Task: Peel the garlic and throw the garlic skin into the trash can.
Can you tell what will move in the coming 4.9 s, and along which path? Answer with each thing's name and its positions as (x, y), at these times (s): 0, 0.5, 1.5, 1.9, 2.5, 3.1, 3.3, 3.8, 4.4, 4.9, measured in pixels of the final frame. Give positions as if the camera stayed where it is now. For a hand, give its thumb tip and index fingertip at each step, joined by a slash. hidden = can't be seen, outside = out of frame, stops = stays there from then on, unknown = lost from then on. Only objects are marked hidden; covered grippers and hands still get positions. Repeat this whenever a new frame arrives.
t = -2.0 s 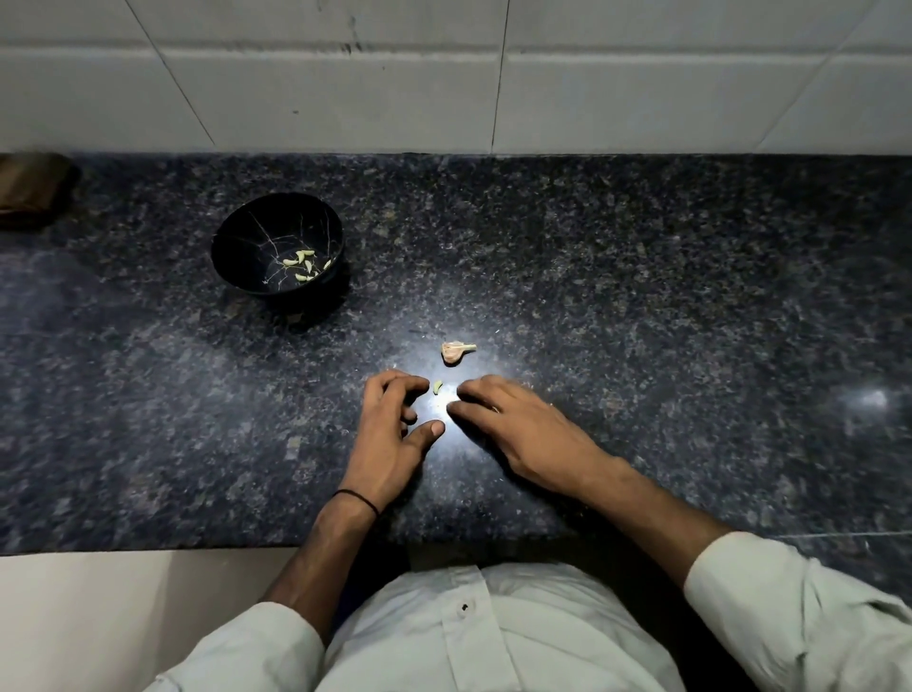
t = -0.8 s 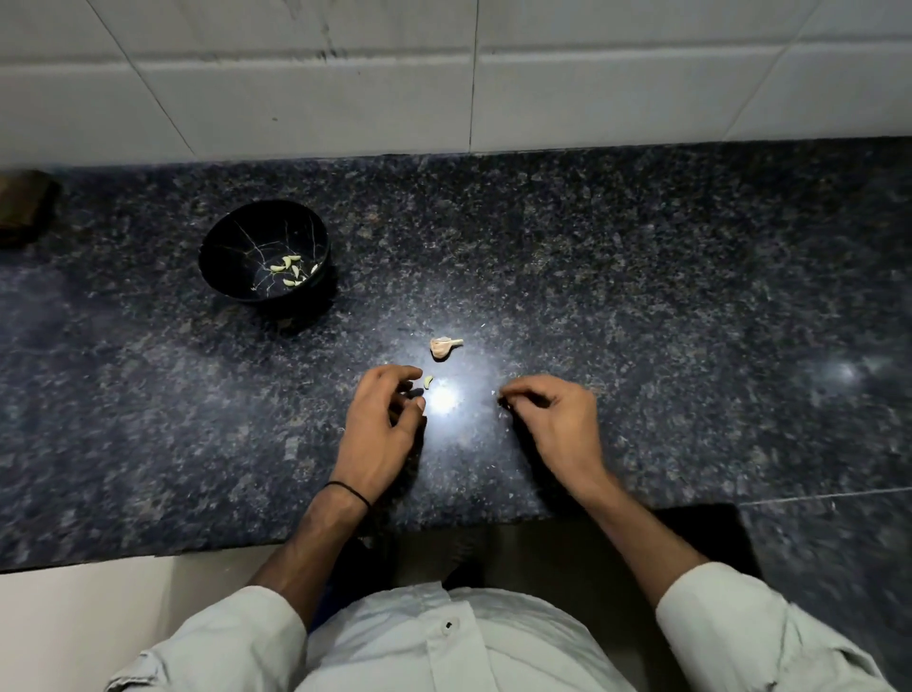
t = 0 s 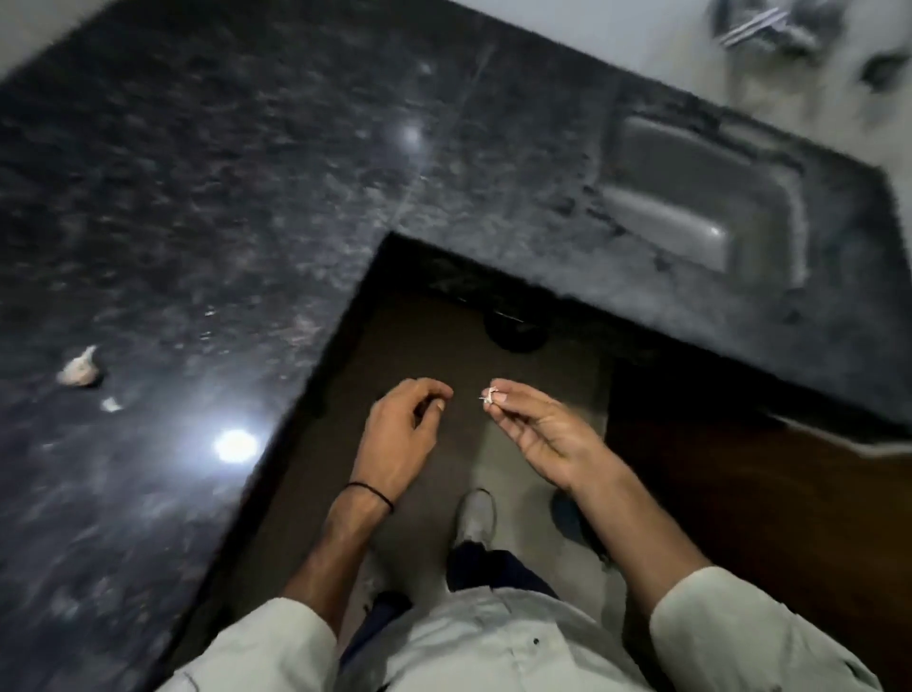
small garlic clove: (111, 405) (111, 405) (111, 405) (111, 405) (111, 405) (111, 405) (111, 405) (117, 397) (9, 418) outside
bits of garlic skin: (489, 395) (744, 527) hidden hidden hidden hidden hidden hidden hidden hidden
left hand: (437, 405)/(452, 396) (687, 515)/(696, 518) unknown
right hand: (494, 402)/(492, 386) (745, 536)/(750, 525) (634, 538)/(635, 535) (634, 535)/(637, 525) (558, 449)/(558, 441) (274, 397)/(257, 384) (218, 379)/(199, 373) (124, 403)/(107, 399) outside/(10, 408) outside

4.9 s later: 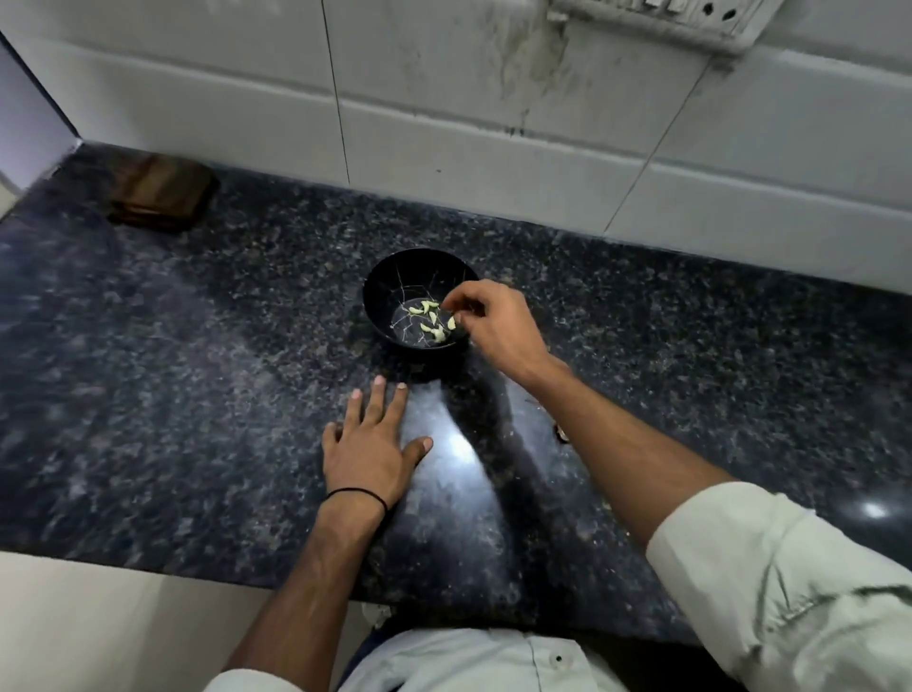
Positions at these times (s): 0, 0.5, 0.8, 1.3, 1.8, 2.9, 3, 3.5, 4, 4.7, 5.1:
partial garlic bulb with stem: hidden hidden (574, 428) (591, 418) (592, 435) (589, 443) (590, 444) (577, 437) (567, 423) (553, 444) (553, 444)
small garlic clove: hidden hidden hidden hidden hidden hidden hidden hidden (617, 438) (611, 459) (605, 468)
left hand: (429, 432)/(400, 379) (427, 420)/(412, 383) (506, 413)/(505, 397) (574, 430)/(584, 418) (576, 438)/(580, 428) (581, 444)/(579, 432) (581, 444)/(579, 435) (567, 435)/(571, 424) (560, 435)/(553, 409) (601, 458)/(604, 457) (599, 472)/(610, 469)
right hand: (466, 319)/(448, 310) (554, 421)/(562, 397) (570, 437)/(571, 427) (593, 423)/(587, 423) (591, 452)/(598, 433) (601, 443)/(595, 441) (604, 442)/(596, 444) (624, 431)/(620, 457) (619, 432)/(615, 447) (619, 453)/(620, 468) (607, 465)/(606, 475)

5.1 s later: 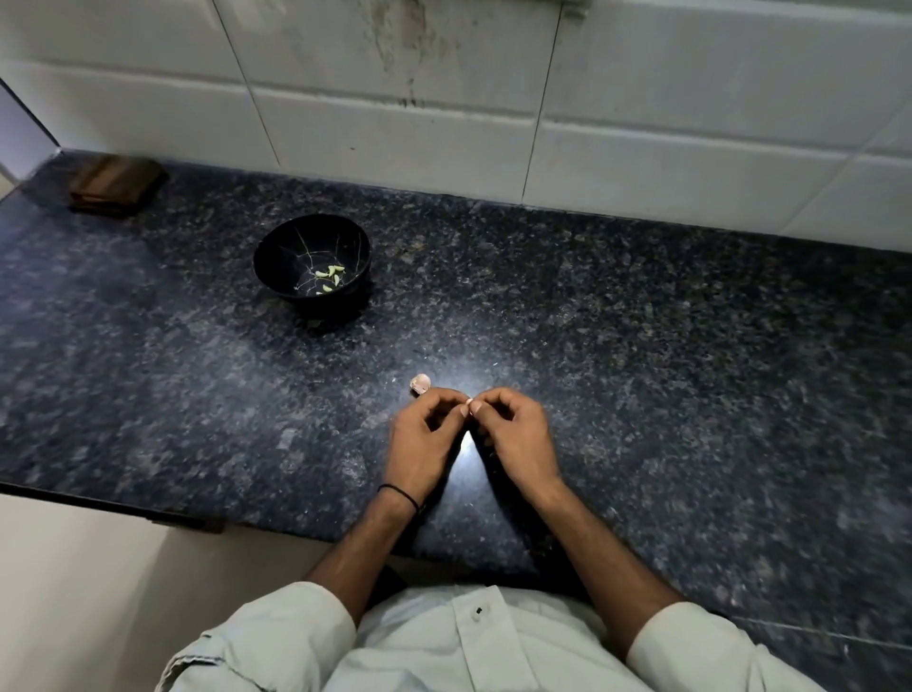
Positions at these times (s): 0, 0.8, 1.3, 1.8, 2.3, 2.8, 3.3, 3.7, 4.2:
right hand: (474, 404)/(468, 412) (476, 410)/(469, 418) (471, 412)/(472, 416) (484, 389)/(489, 419) (475, 401)/(473, 404) (479, 402)/(477, 410) (481, 402)/(476, 405) (483, 398)/(481, 404) (476, 397)/(474, 402)

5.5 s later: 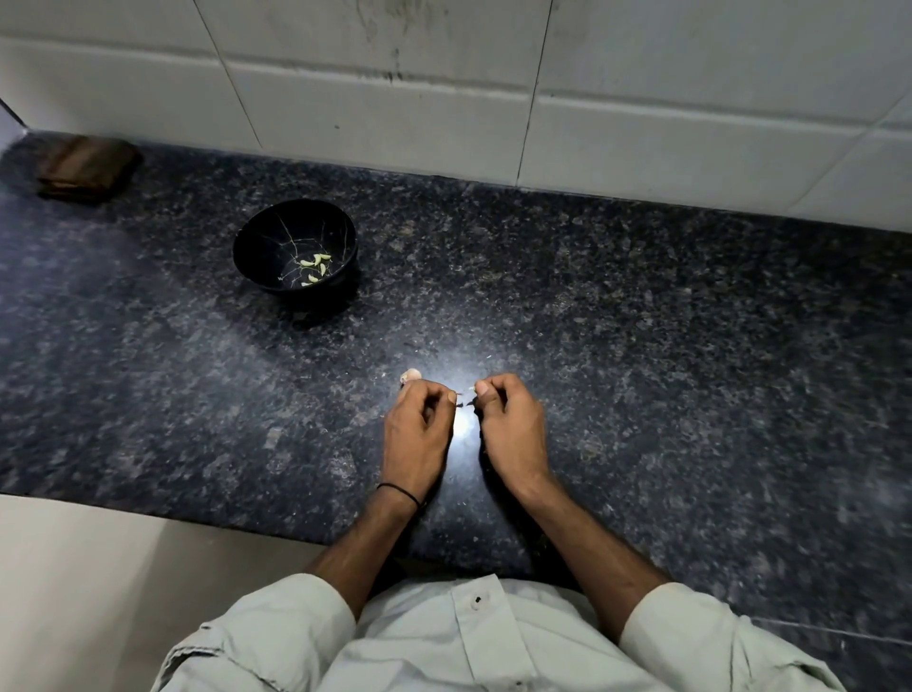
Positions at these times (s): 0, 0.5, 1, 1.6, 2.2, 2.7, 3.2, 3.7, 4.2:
left hand: (448, 394)/(450, 406) (468, 400)/(467, 402) (461, 402)/(459, 411) (457, 402)/(460, 409) (457, 400)/(459, 405) (454, 396)/(458, 403) stops
right hand: (485, 381)/(480, 390) (475, 387)/(473, 403) (473, 397)/(468, 402) (469, 396)/(475, 405) (469, 395)/(471, 396) (473, 393)/(472, 406) (472, 393)/(466, 403) (466, 401)/(468, 408) (467, 398)/(460, 408)

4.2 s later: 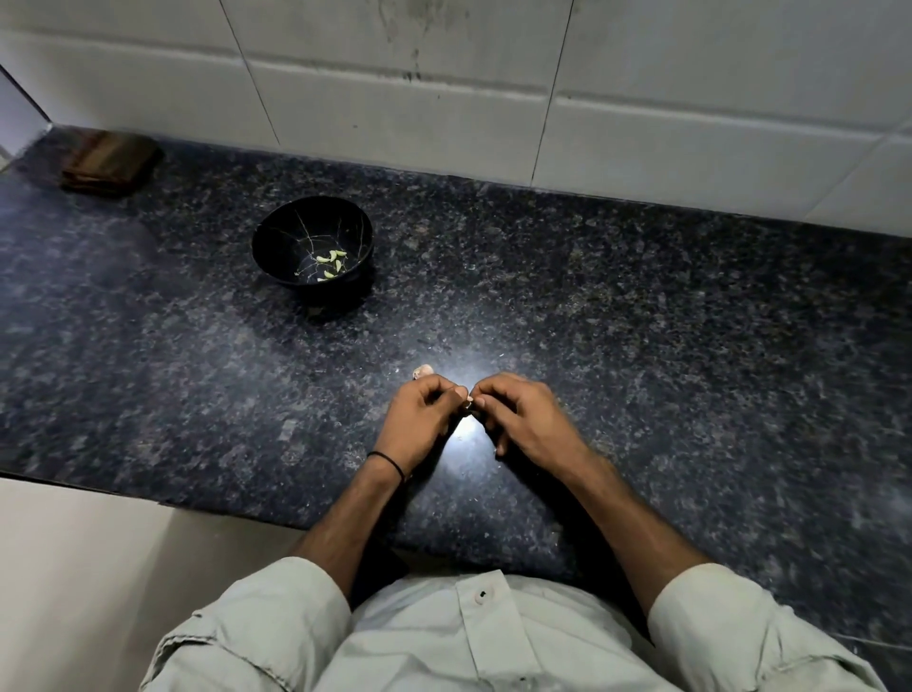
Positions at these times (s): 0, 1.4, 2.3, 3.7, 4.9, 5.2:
left hand: (461, 390)/(463, 406) (460, 391)/(469, 398) (462, 394)/(471, 402) (462, 395)/(468, 403) (386, 387)/(406, 378) (421, 441)/(424, 422)
right hand: (481, 395)/(473, 405) (477, 400)/(477, 403) (477, 397)/(477, 405) (486, 395)/(484, 406) (507, 423)/(492, 399) (478, 423)/(470, 398)

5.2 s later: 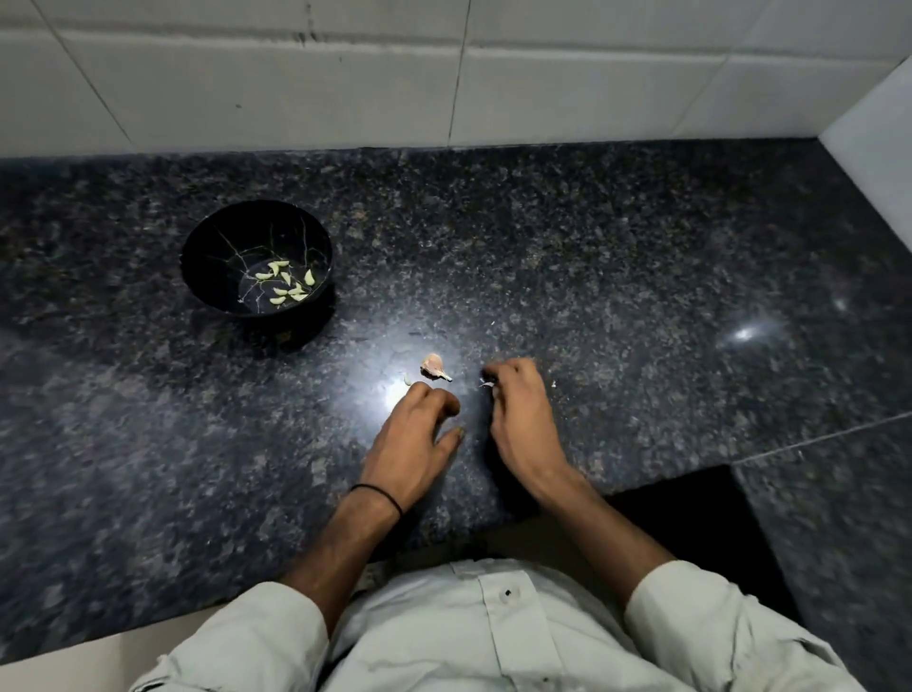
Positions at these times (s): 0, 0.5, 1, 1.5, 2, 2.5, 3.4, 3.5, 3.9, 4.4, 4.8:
bits of garlic skin: (487, 384) (501, 396) (514, 409) (526, 403) (525, 412) (531, 413) (700, 602) (715, 643) outside outside outside
left hand: (461, 429)/(456, 411) (460, 431)/(454, 415) (461, 423)/(464, 415) (473, 422)/(472, 414) (470, 423)/(473, 414) (474, 424)/(473, 416) (596, 535)/(611, 533) (595, 506)/(606, 506) (647, 631)/(660, 638) outside outside
right hand: (506, 394)/(487, 373) (505, 413)/(466, 390) (536, 426)/(518, 411) (541, 371)/(524, 360) (547, 436)/(524, 413) (542, 434)/(531, 417) (694, 599)/(706, 585) (706, 636)/(719, 623) outside outside outside

